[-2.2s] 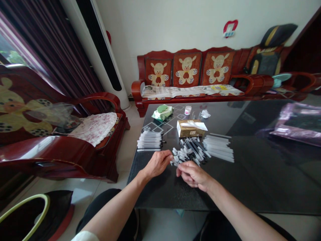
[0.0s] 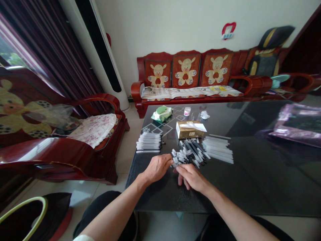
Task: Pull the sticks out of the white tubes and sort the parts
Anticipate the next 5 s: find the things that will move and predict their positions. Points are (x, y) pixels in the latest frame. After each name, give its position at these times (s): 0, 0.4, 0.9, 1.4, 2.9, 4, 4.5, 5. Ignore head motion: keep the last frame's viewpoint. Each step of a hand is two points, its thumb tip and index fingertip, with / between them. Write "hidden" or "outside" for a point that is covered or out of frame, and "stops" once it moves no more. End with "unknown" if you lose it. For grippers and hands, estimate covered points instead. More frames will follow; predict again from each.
white pen tube: (173, 165) (173, 163) (174, 166) (172, 164) (172, 165) (152, 151) (149, 152) (149, 152)
left hand: (173, 160)/(170, 166) (170, 157)/(168, 166) (173, 161)/(170, 167) (170, 158)/(167, 167) (171, 159)/(168, 169) (162, 149)/(159, 161) (169, 156)/(168, 165) (171, 160)/(169, 168)
right hand: (177, 168)/(177, 177) (178, 167)/(179, 171) (178, 168)/(176, 178) (178, 167)/(179, 170) (178, 168)/(179, 171) (188, 165)/(190, 169) (206, 153)/(203, 152) (214, 153)/(213, 153)

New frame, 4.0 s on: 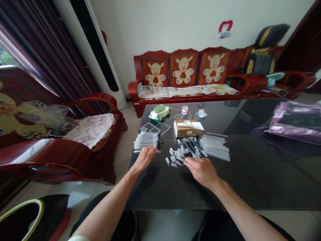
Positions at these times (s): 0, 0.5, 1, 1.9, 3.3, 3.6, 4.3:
white pen tube: hidden hidden (216, 149) (179, 169) (148, 152) (150, 155) (161, 153)
small translucent pen grip: (168, 161) (169, 162) (169, 162) (175, 167) hidden (158, 155) (167, 154)
left hand: (159, 149)/(157, 160) (166, 155)/(166, 164) (168, 159)/(167, 167) (172, 169)/(174, 165) (150, 153)/(153, 152) (153, 155)/(154, 154) (164, 153)/(165, 152)
right hand: (185, 163)/(187, 168) (203, 151)/(200, 150) (211, 151)/(210, 151) (183, 168)/(184, 175) (188, 166)/(189, 169) (188, 162)/(189, 167) (178, 157)/(177, 164)

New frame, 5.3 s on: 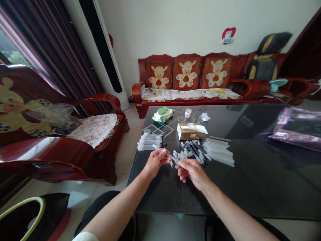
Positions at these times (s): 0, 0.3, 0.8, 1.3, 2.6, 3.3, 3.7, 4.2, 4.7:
white pen tube: (164, 152) (163, 151) (164, 151) (163, 151) (163, 151) (161, 151) (162, 152) (157, 147) (163, 153)
small translucent pen grip: (172, 157) (171, 156) (172, 156) (171, 156) (171, 156) (169, 155) (171, 156) (165, 149) (170, 159)
left hand: (166, 150)/(169, 153) (166, 150)/(169, 153) (167, 150)/(170, 153) (166, 150)/(170, 153) (166, 149)/(169, 153) (164, 149)/(166, 152) (166, 151)/(168, 154) (157, 144)/(158, 145) (168, 153)/(168, 154)
right hand: (180, 161)/(177, 168) (179, 162)/(178, 168) (179, 163)/(180, 166) (179, 162)/(179, 165) (180, 163)/(180, 166) (191, 164)/(191, 166) (184, 161)/(184, 167) (200, 156)/(200, 158) (203, 154)/(203, 156)

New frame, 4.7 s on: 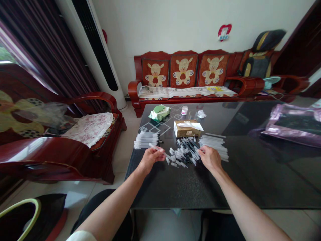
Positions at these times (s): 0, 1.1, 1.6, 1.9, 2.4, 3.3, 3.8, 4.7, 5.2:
white pen tube: (159, 151) (169, 161) (169, 162) (169, 161) (170, 161) (170, 163) (152, 152) (147, 147) hidden
left hand: (164, 150)/(164, 151) (172, 160)/(171, 166) (171, 159)/(169, 165) (169, 157)/(166, 164) (169, 158)/(168, 165) (170, 160)/(166, 168) (161, 150)/(157, 160) (166, 156)/(165, 164) (167, 157)/(166, 164)
right hand: (198, 150)/(198, 153) (175, 164)/(174, 173) (176, 163)/(173, 172) (176, 164)/(177, 174) (177, 165)/(178, 173) (176, 166)/(179, 172) (182, 162)/(184, 168) (211, 149)/(211, 151) unknown

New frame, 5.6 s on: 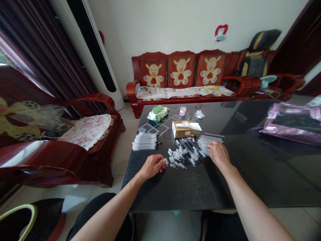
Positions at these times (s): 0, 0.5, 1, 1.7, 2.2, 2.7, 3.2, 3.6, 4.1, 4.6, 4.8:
white pen tube: (215, 148) (177, 167) (166, 159) hidden hidden hidden hidden hidden hidden (161, 156) (161, 156)
small translucent pen grip: (167, 162) (172, 165) (171, 160) hidden hidden hidden hidden hidden hidden hidden hidden
left hand: (166, 160)/(165, 166) (171, 166)/(171, 166) (168, 163)/(173, 160) (148, 150)/(151, 142) (147, 150)/(150, 140) (148, 151)/(152, 144) (147, 155)/(153, 149) (148, 158)/(152, 152) (150, 157)/(151, 155) (165, 160)/(168, 162) (166, 161)/(170, 160)
right hand: (210, 149)/(208, 151) (177, 165)/(175, 164) (187, 158)/(186, 161) (183, 161)/(183, 163) (184, 161)/(183, 163) (184, 161)/(183, 162) (183, 161)/(183, 163) (183, 161)/(183, 163) (183, 161)/(182, 163) (177, 161)/(176, 170) (175, 162)/(175, 170)

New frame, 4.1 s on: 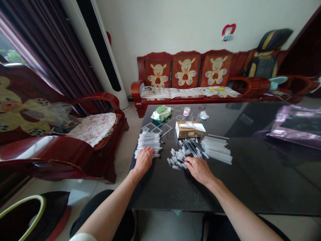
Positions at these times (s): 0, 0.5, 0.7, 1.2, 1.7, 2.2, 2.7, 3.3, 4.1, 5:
white pen tube: hidden (164, 155) (164, 155) (161, 152) (160, 152) (160, 152) (160, 152) (161, 152) (161, 152) (157, 149)
left hand: (153, 156)/(154, 154) (168, 160)/(171, 161) (169, 160)/(173, 160) (164, 150)/(168, 154) (163, 150)/(168, 154) (163, 150)/(167, 154) (163, 150)/(168, 154) (164, 150)/(168, 154) (164, 150)/(168, 154) (161, 147)/(164, 150)
right hand: (186, 162)/(185, 164) (180, 161)/(178, 169) (178, 162)/(178, 170) (178, 159)/(176, 167) (178, 160)/(175, 169) (177, 162)/(175, 169) (177, 160)/(175, 169) (177, 159)/(176, 168) (177, 159)/(176, 168) (180, 162)/(181, 165)

